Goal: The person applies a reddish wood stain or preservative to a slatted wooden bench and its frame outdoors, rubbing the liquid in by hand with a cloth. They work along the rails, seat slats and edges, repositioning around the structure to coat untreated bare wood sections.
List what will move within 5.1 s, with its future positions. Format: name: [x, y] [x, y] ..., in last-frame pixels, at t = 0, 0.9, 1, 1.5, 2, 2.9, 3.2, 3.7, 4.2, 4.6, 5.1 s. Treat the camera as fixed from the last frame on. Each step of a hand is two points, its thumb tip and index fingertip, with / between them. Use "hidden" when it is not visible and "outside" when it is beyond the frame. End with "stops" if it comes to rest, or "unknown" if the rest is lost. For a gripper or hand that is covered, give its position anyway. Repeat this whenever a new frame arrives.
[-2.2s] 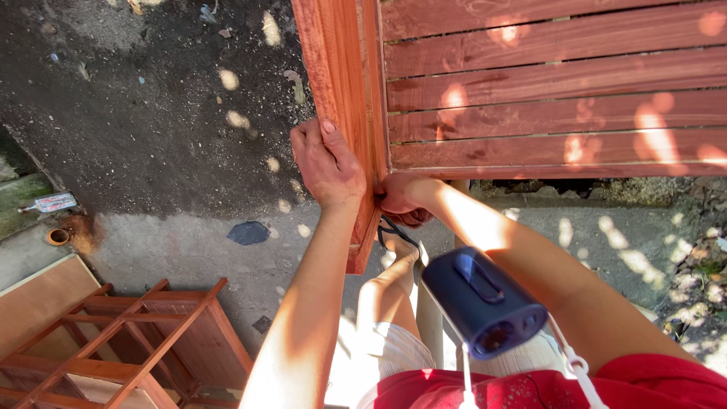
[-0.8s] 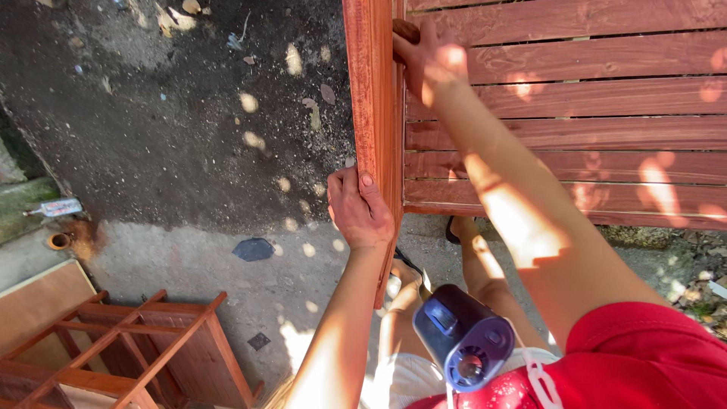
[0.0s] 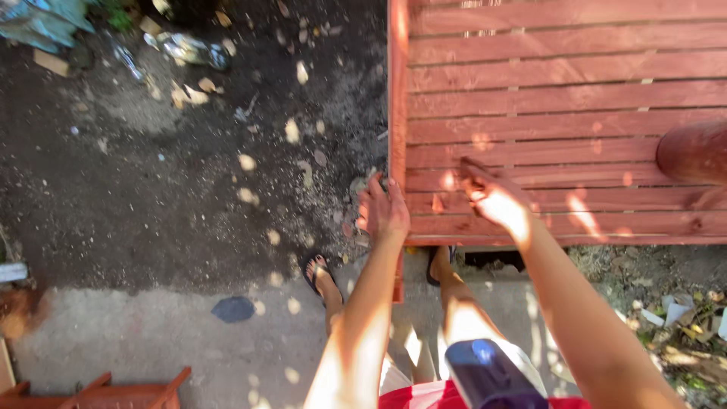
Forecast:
reddish-brown stained cloth: [471, 174] [430, 157] [431, 140] [482, 24] outside [376, 113] [378, 116] [401, 112] [401, 218] [406, 67] [396, 233]
left hand: [392, 181]/[380, 176] [283, 150]/[287, 143] [285, 131]/[290, 123] [358, 7]/outside outside [356, 81]/[374, 70] [385, 75]/[402, 68] [413, 71]/[428, 65] [429, 71]/[443, 63] [430, 63]/[459, 49] [425, 80]/[457, 57]
right hand: [469, 188]/[463, 166] [466, 150]/[449, 138] [467, 128]/[451, 114] [516, 11]/[514, 4] outside [361, 107]/[383, 119] [361, 110]/[392, 117] [383, 110]/[418, 114] [403, 209]/[431, 234] [393, 64]/[430, 64] [401, 226]/[426, 256]

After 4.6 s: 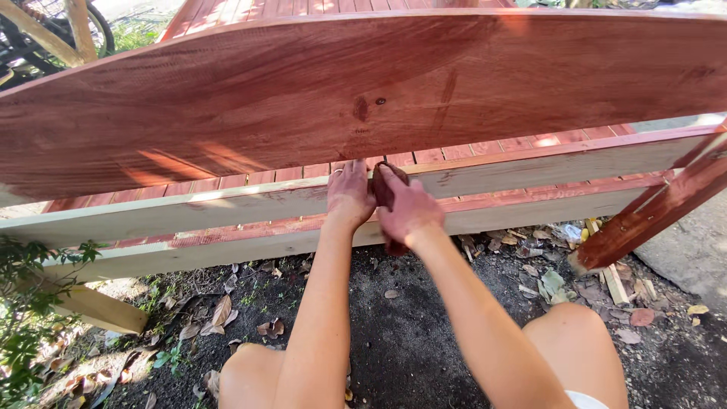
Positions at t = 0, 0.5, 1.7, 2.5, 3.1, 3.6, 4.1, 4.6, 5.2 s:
reddish-brown stained cloth: [387, 195] [587, 189] [425, 188] [506, 195] [358, 219] [351, 213] [372, 217] [370, 210] [367, 230]
left hand: [374, 189]/[363, 160] [392, 191]/[372, 157] [391, 189]/[368, 155] [394, 187]/[368, 145] [321, 195]/[336, 191] [346, 216]/[340, 203] [338, 212]/[334, 207] [331, 224]/[339, 229] [346, 227]/[347, 229]
right hand: [383, 211]/[385, 167] [576, 181]/[605, 139] [416, 205]/[425, 158] [497, 191]/[516, 148] [363, 208]/[346, 177] [359, 193]/[357, 175] [389, 188]/[382, 176] [402, 179]/[397, 174] [383, 187]/[386, 187]

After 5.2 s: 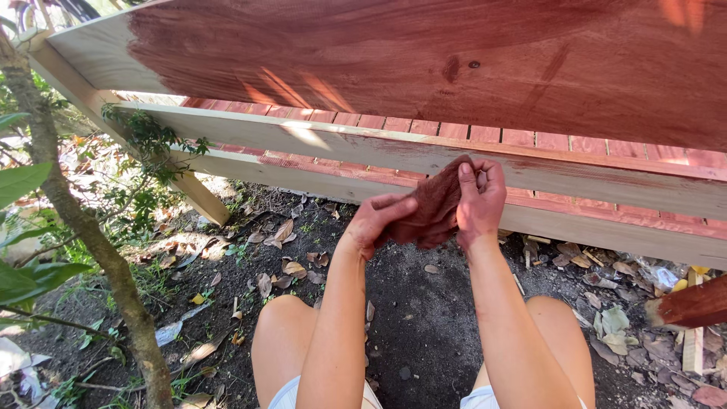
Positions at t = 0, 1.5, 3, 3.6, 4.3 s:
reddish-brown stained cloth: [433, 207] [441, 156] [308, 136] [342, 144] [231, 129]
left hand: [414, 197]/[413, 200] [485, 170]/[479, 133] [322, 135]/[312, 107] [386, 154]/[372, 125] [245, 101]/[233, 94]
right hand: [464, 169]/[468, 170] [500, 158]/[499, 144] [424, 170]/[411, 159] [412, 146]/[404, 134] [412, 157]/[405, 145]

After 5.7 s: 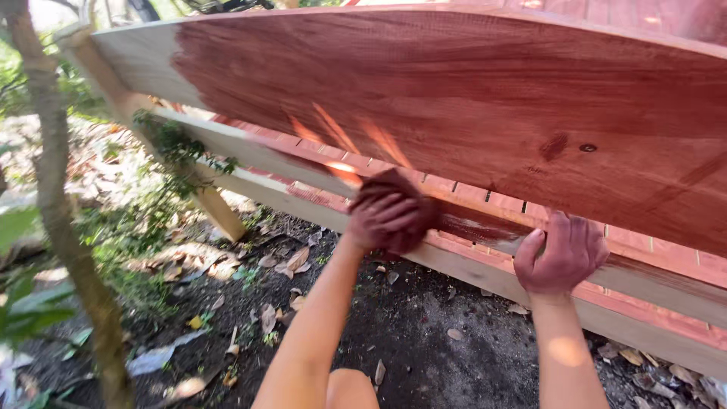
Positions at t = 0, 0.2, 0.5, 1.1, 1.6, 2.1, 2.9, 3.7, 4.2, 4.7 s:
reddish-brown stained cloth: [394, 209] [340, 205] [361, 203] [448, 232] [382, 199] [615, 283] [611, 306] [606, 299] [461, 247] [674, 319]
left hand: [407, 224]/[419, 213] [365, 202]/[353, 180] [391, 201]/[387, 179] [468, 248]/[487, 224] [438, 203]/[396, 171] [655, 350]/[706, 320] [468, 202]/[472, 195] [455, 192]/[459, 188] [454, 184]/[461, 184] [450, 193]/[457, 187]
right hand: [537, 235]/[541, 215] [553, 244]/[557, 231] [570, 255]/[573, 239] [585, 263]/[585, 242] [614, 292]/[602, 281] [665, 337]/[675, 323] [618, 296]/[685, 303] [609, 289]/[614, 271] [450, 231]/[449, 229] [697, 305]/[715, 307]

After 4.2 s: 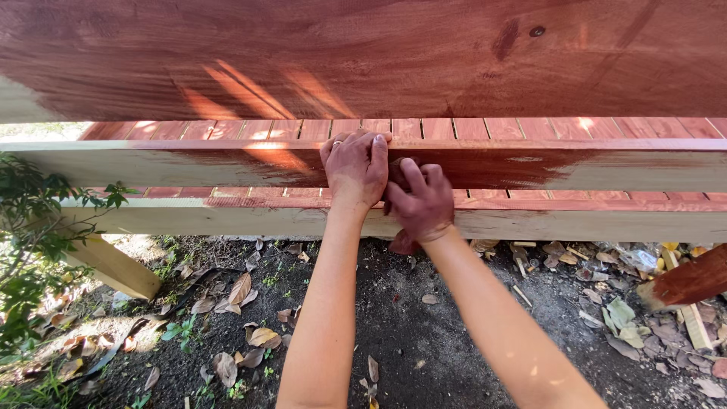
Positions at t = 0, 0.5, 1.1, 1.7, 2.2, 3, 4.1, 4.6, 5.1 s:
reddish-brown stained cloth: [404, 199] [583, 203] [494, 210] [511, 221] [608, 223] [554, 228] [619, 220] [447, 251] [521, 179]
left hand: [380, 137]/[386, 138] [380, 147]/[383, 141] [377, 141]/[370, 144] [483, 158]/[477, 148] [456, 175]/[476, 153] [452, 172]/[465, 152] [449, 172]/[468, 152] [478, 145]/[478, 147] [479, 138]/[474, 145]
right hand: [390, 187]/[389, 184] [594, 185]/[606, 181] [502, 176]/[499, 170] [483, 184]/[491, 179] [634, 202]/[656, 191] [572, 209]/[580, 197] [660, 196]/[675, 192] [435, 189]/[463, 172] [514, 166]/[537, 147]

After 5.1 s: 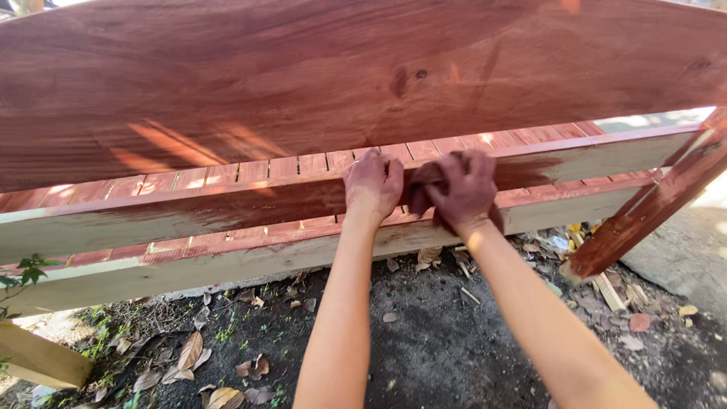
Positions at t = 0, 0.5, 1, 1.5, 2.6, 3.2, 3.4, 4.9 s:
reddish-brown stained cloth: [437, 191] [504, 189] [614, 179] [538, 201] [578, 172] [525, 217] [572, 202] [464, 226]
left hand: [397, 161]/[395, 167] [444, 167]/[436, 154] [437, 159]/[421, 171] [435, 149]/[429, 159] [442, 151]/[424, 165] [439, 154]/[426, 166] [443, 154]/[427, 168] [446, 156]/[431, 164]
right hand: [431, 181]/[444, 163] [510, 166]/[518, 151] [676, 151]/[664, 153] [511, 156]/[522, 150] [585, 152]/[598, 145] [538, 192]/[536, 175] [589, 179]/[601, 168] [406, 210]/[421, 192]

